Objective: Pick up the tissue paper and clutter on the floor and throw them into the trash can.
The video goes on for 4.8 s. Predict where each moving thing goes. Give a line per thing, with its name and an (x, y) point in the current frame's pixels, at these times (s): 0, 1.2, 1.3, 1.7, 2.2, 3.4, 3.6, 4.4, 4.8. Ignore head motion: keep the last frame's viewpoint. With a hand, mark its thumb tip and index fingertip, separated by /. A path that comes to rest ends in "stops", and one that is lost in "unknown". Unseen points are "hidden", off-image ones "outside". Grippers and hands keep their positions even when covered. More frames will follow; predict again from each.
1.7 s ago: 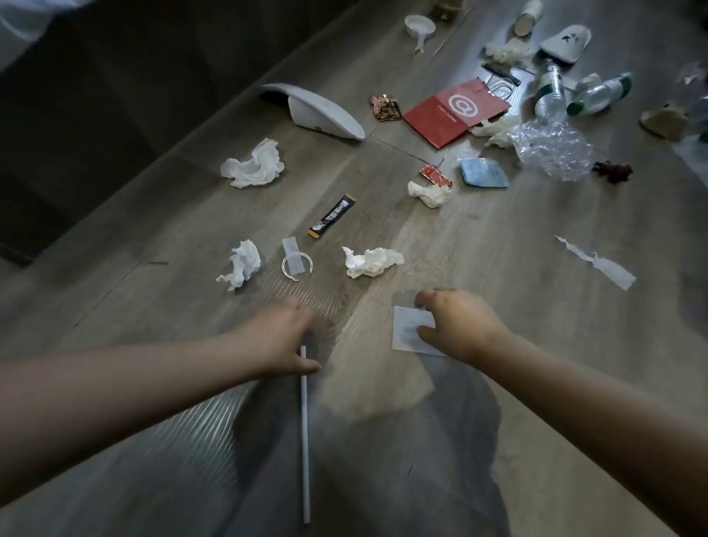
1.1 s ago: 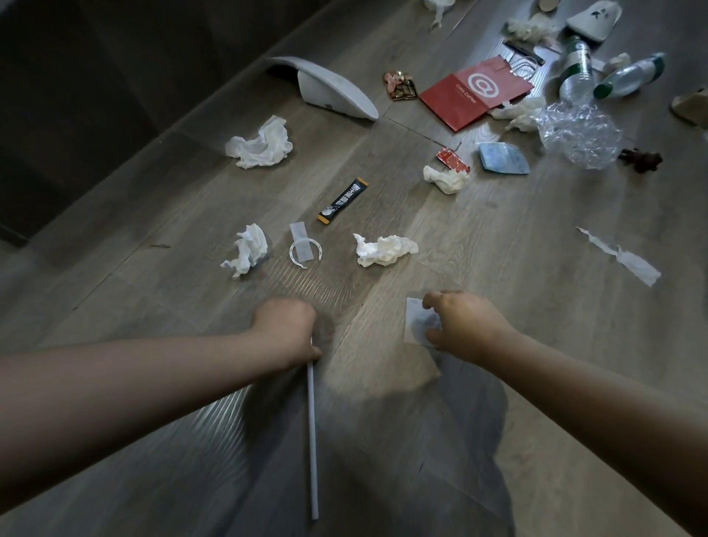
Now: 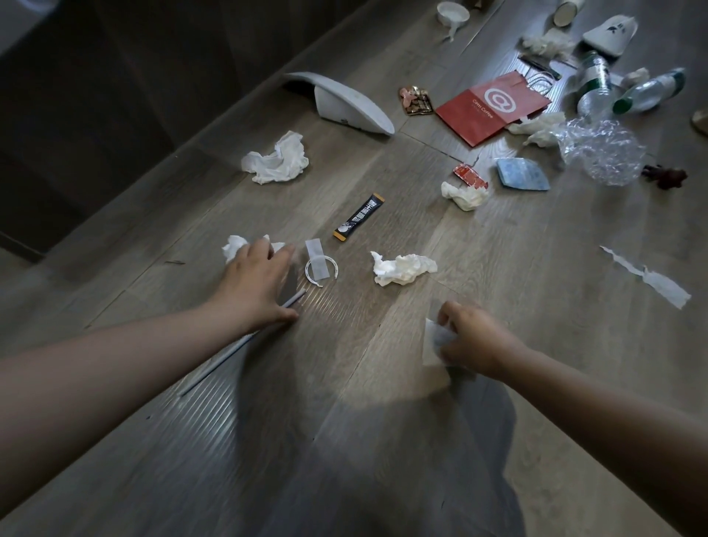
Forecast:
white plastic straw: (242, 343) (225, 288) (225, 286) (235, 314) (319, 295) (341, 253) (340, 253) (338, 252) (321, 241)
crumpled white tissue: (239, 247) (302, 287) (297, 290) (290, 247) (343, 230) (330, 258) (327, 257) (314, 251) (297, 242)
white plastic ring with tab: (320, 266) (320, 266) (320, 266) (320, 266) (320, 266) (334, 272) (331, 274) (329, 277) (317, 270)
black stick sachet: (358, 217) (358, 217) (358, 217) (358, 217) (358, 217) (327, 218) (321, 220) (313, 230) (318, 244)
translucent square packet: (440, 343) (425, 328) (425, 328) (425, 328) (425, 328) hidden hidden (446, 339) (466, 328)
crumpled cream tissue: (403, 268) (403, 268) (403, 268) (403, 268) (429, 278) (427, 294) (424, 307) (451, 297) (494, 260)
small crumpled tissue: (465, 195) (454, 191) (451, 192) (437, 251) (457, 269) (440, 284) hidden hidden hidden
left hand: (302, 313)/(292, 241) (308, 297)/(304, 269) (292, 299)/(301, 271) (295, 265)/(293, 242) (339, 292)/(366, 208) (336, 268)/(336, 248) (331, 268)/(333, 248) (330, 266)/(327, 257) (316, 257)/(313, 252)
right hand: (442, 344)/(440, 320) (443, 225)/(456, 185) (437, 224)/(453, 181) (422, 283)/(433, 248) (424, 350)/(434, 259) (396, 337)/(408, 277) (399, 336)/(409, 292) (429, 306)/(431, 305) (458, 292)/(465, 305)

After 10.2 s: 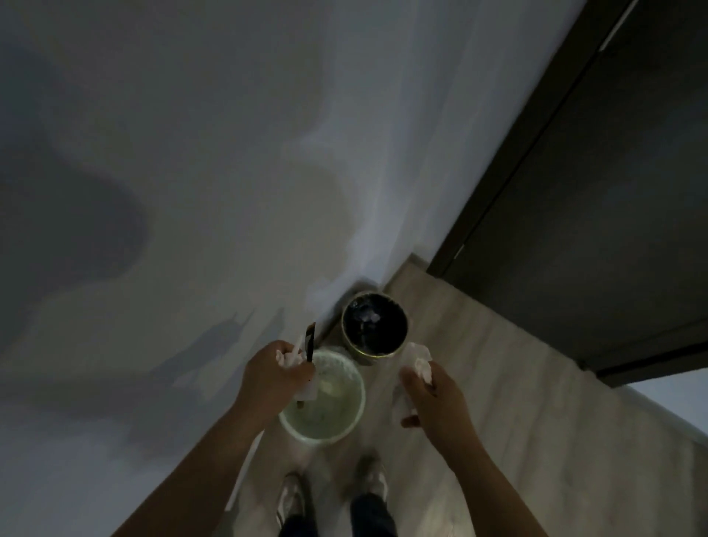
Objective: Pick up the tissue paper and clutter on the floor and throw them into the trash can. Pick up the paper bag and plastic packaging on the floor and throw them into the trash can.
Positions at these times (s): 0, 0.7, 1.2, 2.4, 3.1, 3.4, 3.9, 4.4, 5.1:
white plastic straw: (252, 448) (297, 430) (316, 422) (322, 387) (322, 387) (322, 387) hidden hidden hidden
crumpled white tissue: (290, 358) (318, 371) hidden hidden hidden hidden hidden hidden hidden
white plastic ring with tab: (308, 389) (327, 388) hidden hidden hidden hidden hidden hidden hidden
black stick sachet: (310, 345) (324, 372) (334, 378) (312, 370) hidden hidden hidden hidden hidden
translucent square packet: (402, 401) (374, 382) (368, 393) hidden hidden hidden hidden hidden hidden
crumpled cream tissue: (417, 363) (384, 379) (377, 393) (308, 396) (308, 396) (308, 396) hidden hidden hidden
left hand: (311, 366)/(301, 365) (332, 373)/(319, 374) (335, 360)/(305, 357) (284, 394)/(280, 377) outside/(219, 532) outside unknown
right hand: (404, 370)/(402, 365) (372, 361)/(373, 364) (364, 373)/(365, 376) (338, 383)/(338, 372) (290, 437)/(266, 427) outside unknown

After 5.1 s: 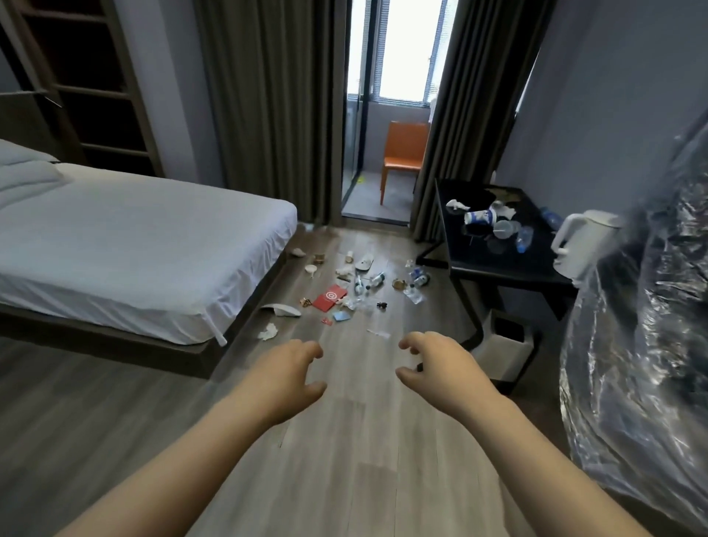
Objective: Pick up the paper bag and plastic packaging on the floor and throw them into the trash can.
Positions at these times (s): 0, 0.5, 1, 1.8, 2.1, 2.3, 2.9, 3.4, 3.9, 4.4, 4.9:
left hand: (331, 378)/(328, 347) (343, 275)/(341, 263) (355, 229)/(353, 224) (342, 216)/(341, 216) (348, 218)/(347, 218) (352, 232)/(351, 232) (347, 285)/(346, 285) (352, 308)/(352, 307) (350, 315)/(349, 315) (345, 317)/(345, 316) (340, 318)/(341, 315)
right hand: (397, 363)/(397, 338) (387, 273)/(389, 264) (391, 232)/(392, 228) (369, 220)/(371, 221) (376, 222)/(378, 223) (383, 232)/(383, 232) (378, 291)/(380, 291) (375, 308)/(376, 305) (374, 324)/(373, 320) (377, 330)/(376, 327) (371, 329)/(370, 325)

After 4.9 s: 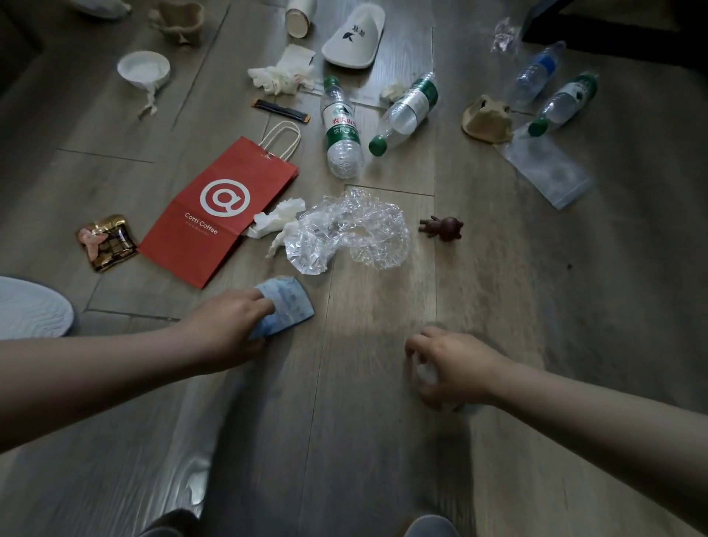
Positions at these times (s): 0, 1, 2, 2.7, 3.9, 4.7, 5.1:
blue square packet: (281, 306) (257, 333) (262, 337) (268, 335) (298, 262) (225, 217) (230, 212)
small red wrapper: hidden hidden (224, 331) (245, 319) (255, 291) (224, 260) (246, 252)
thin translucent wrapper strip: (425, 371) (361, 270) (364, 293) hidden hidden hidden hidden
crumpled clear plastic wrap: (346, 231) (340, 229) (338, 244) (358, 285) (348, 295) (350, 307) (350, 308)
twisted white tissue: (275, 220) (275, 220) (275, 220) (275, 220) (309, 235) (224, 192) (238, 185)
red paper bag: (219, 210) (219, 210) (219, 210) (219, 210) (219, 210) (234, 213) (251, 225)
left hand: (262, 340)/(268, 314) (235, 365)/(221, 332) (257, 343)/(224, 296) (260, 346)/(246, 300) (296, 266)/(281, 242) (236, 226)/(215, 231) (241, 222)/(227, 225)
right hand: (418, 383)/(406, 351) (348, 273)/(347, 220) (337, 254)/(344, 230) (359, 301)/(363, 270) (324, 290)/(337, 254) (346, 297)/(341, 280) (352, 292)/(344, 284)

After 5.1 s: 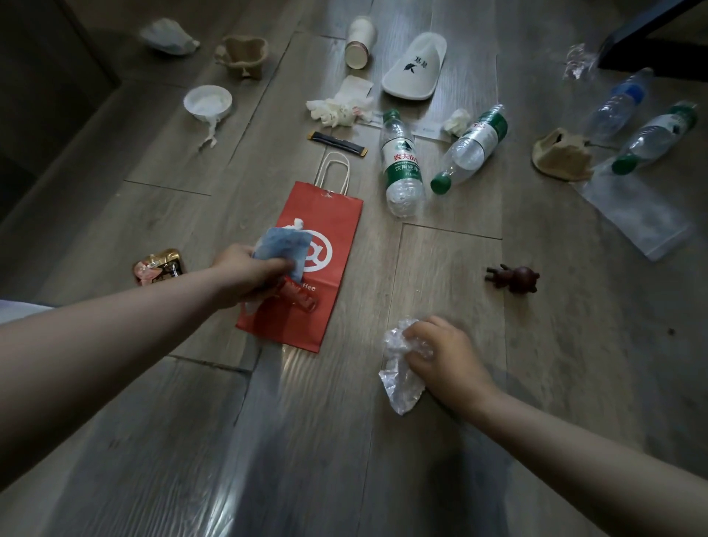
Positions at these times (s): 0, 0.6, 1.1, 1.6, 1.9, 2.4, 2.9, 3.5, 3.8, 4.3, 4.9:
blue square packet: (283, 251) (282, 206) hidden hidden hidden hidden hidden hidden hidden hidden hidden
small red wrapper: (297, 296) (319, 269) hidden hidden hidden hidden hidden hidden hidden hidden hidden
crumpled clear plastic wrap: (405, 363) (512, 264) hidden hidden hidden hidden hidden hidden hidden hidden hidden
twisted white tissue: (294, 226) (303, 174) hidden hidden hidden hidden hidden hidden hidden hidden hidden
red paper bag: (303, 266) (320, 241) hidden hidden hidden hidden hidden hidden hidden hidden hidden
left hand: (296, 266)/(281, 269) (309, 218)/(297, 232) unknown
right hand: (411, 349)/(402, 339) (528, 255)/(534, 216) unknown

